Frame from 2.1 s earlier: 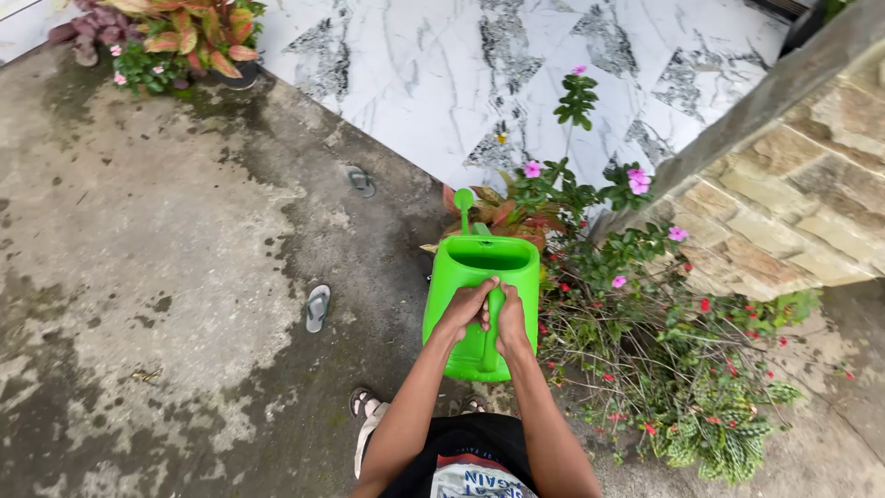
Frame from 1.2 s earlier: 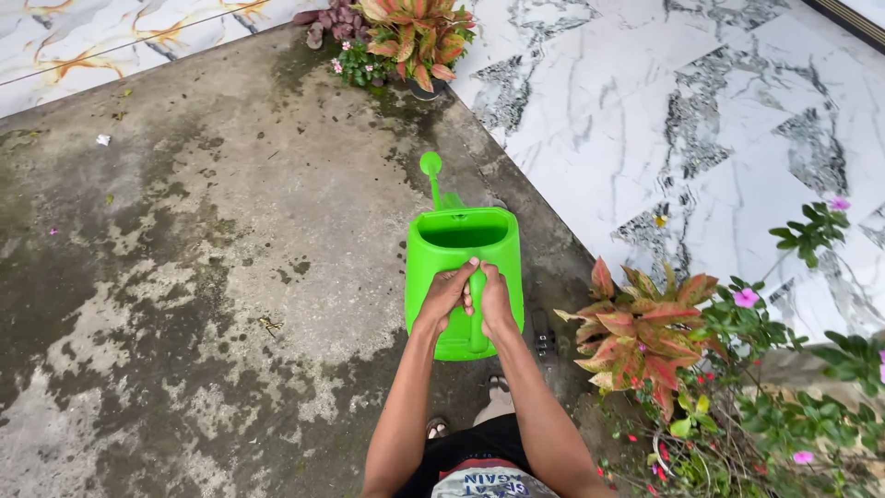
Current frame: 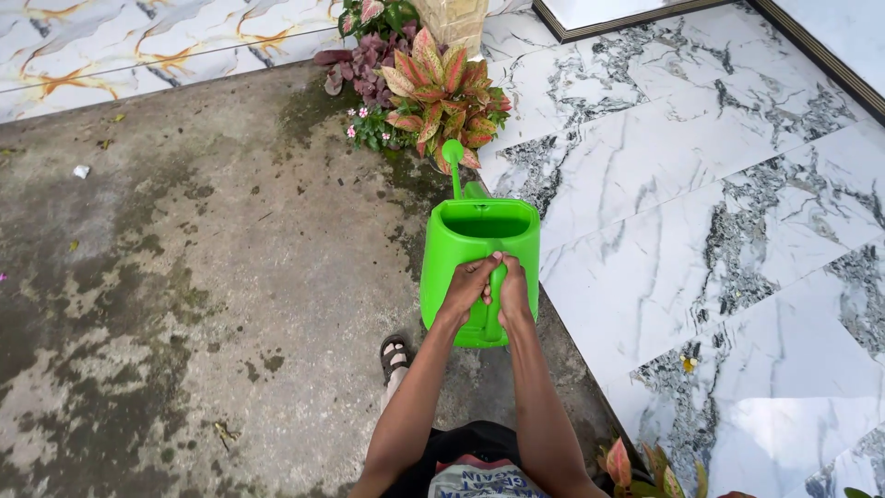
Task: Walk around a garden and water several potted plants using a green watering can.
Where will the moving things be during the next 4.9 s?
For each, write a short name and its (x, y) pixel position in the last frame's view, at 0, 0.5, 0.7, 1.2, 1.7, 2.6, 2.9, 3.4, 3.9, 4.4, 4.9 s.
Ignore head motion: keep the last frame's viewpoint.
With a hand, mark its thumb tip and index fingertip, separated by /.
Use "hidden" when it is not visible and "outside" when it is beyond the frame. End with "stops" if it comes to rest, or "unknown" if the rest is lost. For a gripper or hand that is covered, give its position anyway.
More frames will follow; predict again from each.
green plastic watering can: (481, 264) (426, 157) (432, 138) (466, 87) (479, 79) (432, 48) (423, 41) (443, 46) (467, 58) (439, 42) (421, 32)
left hand: (497, 256)/(499, 275) (442, 147)/(440, 166) (444, 128)/(443, 144) (477, 76)/(476, 93) (483, 68)/(486, 83) (438, 39)/(432, 55) (434, 33)/(426, 49) (456, 38)/(448, 52) (477, 48)/(470, 63) (448, 30)/(443, 46) (430, 23)/(423, 38)
right hand: (507, 252)/(490, 265) (453, 152)/(438, 162) (454, 135)/(440, 143) (484, 80)/(471, 88) (490, 69)/(479, 80) (445, 37)/(432, 47) (441, 32)/(427, 41) (462, 39)/(448, 48) (484, 49)/(471, 57) (455, 33)/(442, 43) (438, 26)/(425, 35)

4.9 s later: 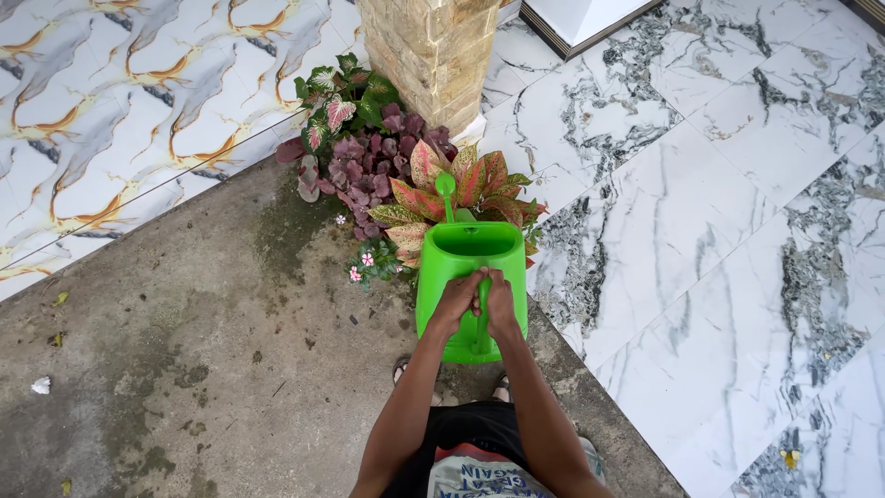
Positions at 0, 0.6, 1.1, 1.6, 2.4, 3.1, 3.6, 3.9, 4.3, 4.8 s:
green plastic watering can: (472, 282) (515, 276) (537, 295) (521, 282) (449, 287) (510, 331) (547, 324) (553, 319) (523, 302) (465, 290)
left hand: (484, 269)/(478, 293) (529, 265)/(523, 288) (549, 278)/(543, 300) (533, 266)/(530, 289) (463, 276)/(456, 300) (519, 315)/(516, 338) (560, 309)/(560, 330) (566, 304)/(567, 324) (532, 287)/(533, 308) (473, 277)/(467, 299)
right hand: (494, 266)/(478, 283) (541, 265)/(522, 277) (558, 277)/(542, 292) (542, 264)/(526, 280) (474, 276)/(458, 287) (530, 314)/(515, 329) (569, 307)/(551, 323) (575, 303)/(559, 319) (541, 285)/(526, 302) (482, 274)/(469, 290)

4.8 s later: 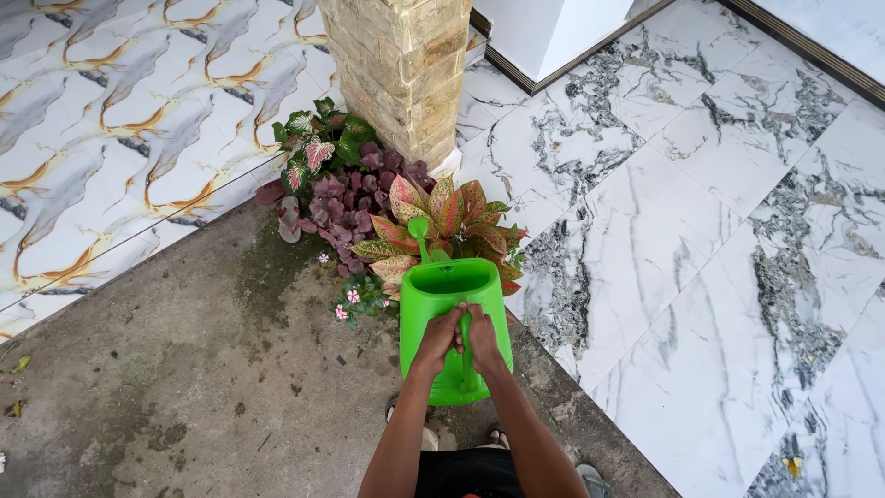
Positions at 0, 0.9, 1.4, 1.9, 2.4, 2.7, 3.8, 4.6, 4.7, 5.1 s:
green plastic watering can: (455, 320) (480, 374) (518, 361) (523, 334) (471, 309) (445, 305) (548, 313) (504, 323) (493, 330) (471, 371)
left hand: (462, 306)/(458, 329) (489, 357)/(489, 382) (530, 346)/(532, 368) (538, 321)/(531, 345) (488, 300)/(485, 321) (456, 294)/(461, 309) (558, 300)/(556, 323) (509, 308)/(510, 330) (498, 315)/(502, 335) (478, 354)/(478, 377)
right hand: (471, 302)/(459, 320) (497, 351)/(487, 373) (538, 342)/(526, 362) (548, 321)/(530, 335) (497, 299)/(478, 312) (465, 293)/(449, 307) (567, 298)/(555, 317) (516, 303)/(508, 323) (506, 310)/(497, 331) (487, 349)/(475, 370)

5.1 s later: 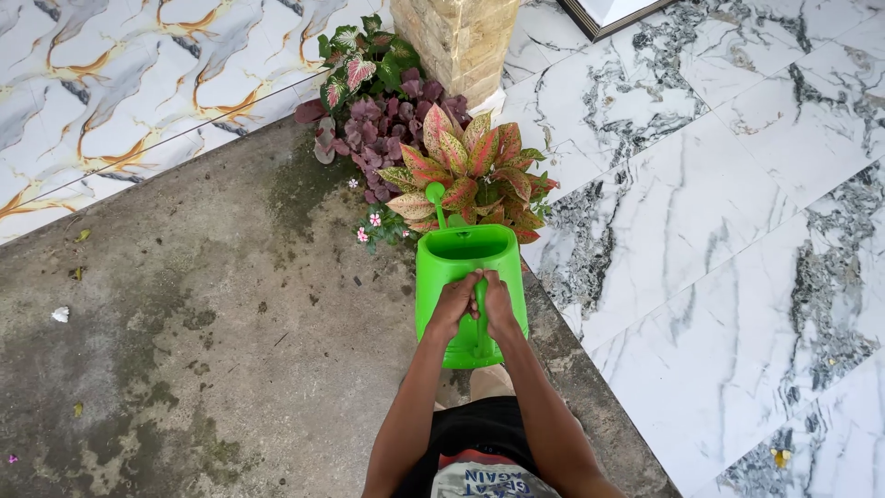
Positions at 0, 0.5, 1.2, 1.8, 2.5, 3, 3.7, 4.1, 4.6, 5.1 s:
green plastic watering can: (470, 286) (466, 307) (529, 273) (566, 243) (507, 229) (432, 209) (366, 147) (372, 113) (355, 79) (304, 83)
left hand: (479, 271)/(476, 293) (478, 296)/(474, 316) (545, 258)/(538, 281) (578, 226)/(570, 249) (516, 211)/(508, 234) (440, 197)/(436, 218) (375, 135)/(371, 155) (379, 99)/(378, 117) (362, 68)/(361, 85) (319, 77)/(315, 92)
right hand: (489, 268)/(474, 285) (489, 293)/(471, 309) (555, 257)/(537, 272) (586, 226)/(570, 242) (524, 210)/(509, 226) (449, 196)/(432, 213) (382, 134)/(368, 147) (386, 95)/(371, 111) (370, 69)/(355, 80) (324, 78)/(303, 82)

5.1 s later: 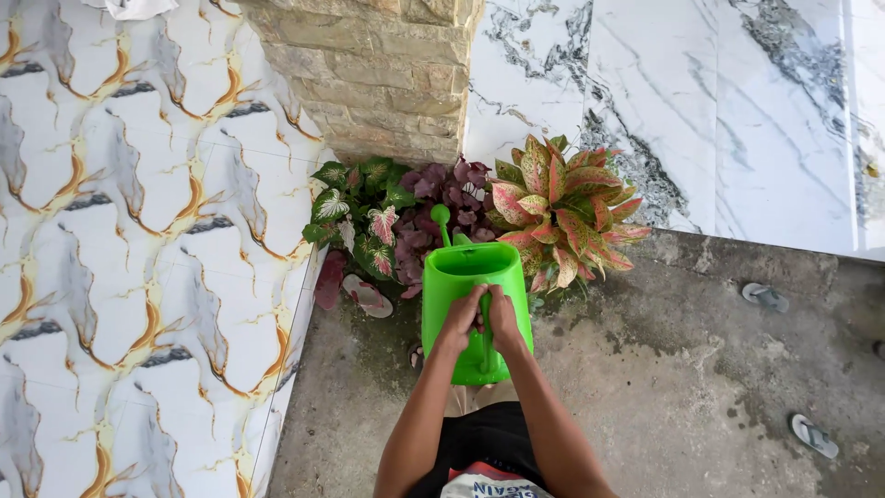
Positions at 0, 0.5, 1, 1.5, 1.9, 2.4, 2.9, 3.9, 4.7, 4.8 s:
green plastic watering can: (477, 303) (508, 355) (476, 360) (367, 338) (310, 317) (319, 267) (336, 238) (261, 331) (405, 346) (418, 340)
left hand: (484, 285)/(489, 300) (519, 342)/(526, 354) (480, 345)/(479, 364) (370, 319)/(381, 327) (321, 300)/(325, 322) (324, 252)/(335, 263) (342, 224)/(343, 244) (277, 323)/(273, 343) (418, 331)/(411, 350) (432, 326)/(431, 343)
right hand: (493, 282)/(480, 304) (530, 340)/(512, 356) (491, 345)/(476, 365) (377, 317)/(366, 340) (326, 299)/(313, 320) (331, 249)/(319, 268) (348, 220)/(335, 239) (283, 325)/(267, 337) (426, 334)/(404, 347) (440, 327)/(420, 341)

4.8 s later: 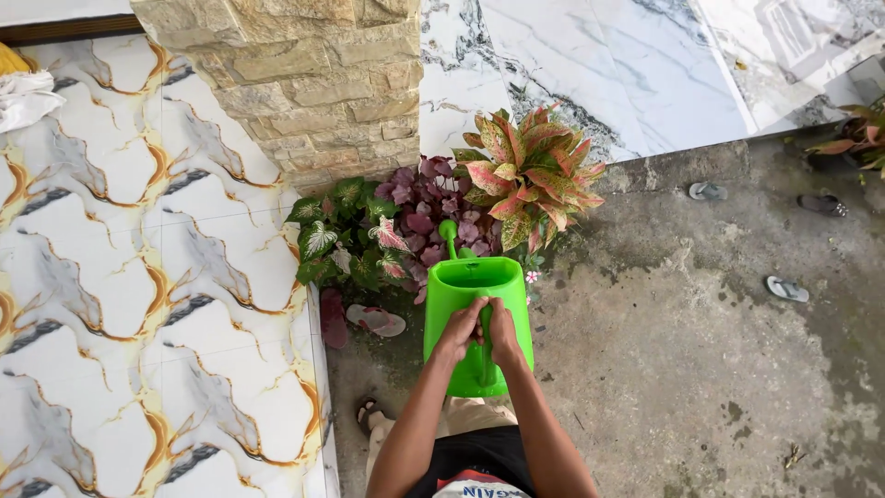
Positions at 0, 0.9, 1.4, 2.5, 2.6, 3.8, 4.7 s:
green plastic watering can: (477, 315) (465, 284) (499, 294) (496, 335) (510, 331) (609, 232) (619, 185)
left hand: (485, 297)/(488, 315) (472, 265)/(477, 280) (510, 280)/(506, 300) (509, 336)/(499, 355) (525, 332)/(515, 351) (624, 219)/(629, 231) (620, 169)/(624, 188)
right hand: (493, 295)/(479, 315) (480, 261)/(472, 283) (520, 279)/(505, 296) (522, 337)/(497, 348) (537, 334)/(512, 344) (628, 221)/(608, 233) (626, 167)/(618, 187)

